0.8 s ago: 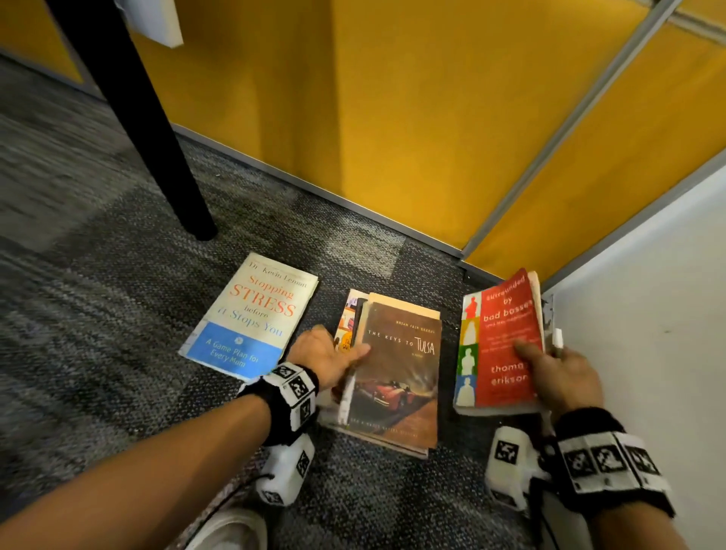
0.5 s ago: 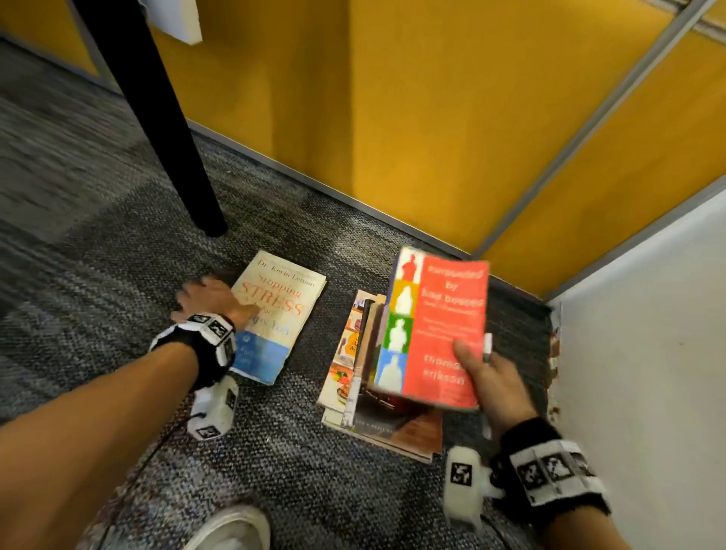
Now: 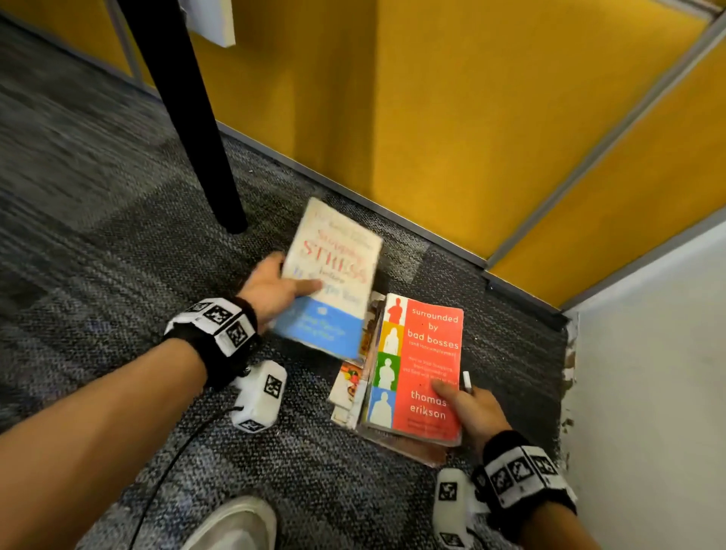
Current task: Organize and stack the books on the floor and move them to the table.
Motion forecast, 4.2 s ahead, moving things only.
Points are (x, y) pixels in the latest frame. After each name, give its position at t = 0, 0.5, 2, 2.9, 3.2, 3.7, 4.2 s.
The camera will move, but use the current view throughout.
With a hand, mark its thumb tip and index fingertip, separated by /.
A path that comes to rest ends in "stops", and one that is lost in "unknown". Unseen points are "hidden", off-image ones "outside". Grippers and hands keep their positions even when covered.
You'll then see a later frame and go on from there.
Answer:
white and blue Stopping Stress book: (329, 280) (424, 368) hidden hidden hidden hidden hidden
book stack with brown Keys to Tulsa book: (363, 408) (397, 443) hidden hidden hidden hidden hidden
left hand: (319, 289)/(303, 275) (418, 359)/(354, 335) unknown
right hand: (425, 385)/(434, 401) (440, 358)/(435, 386) unknown

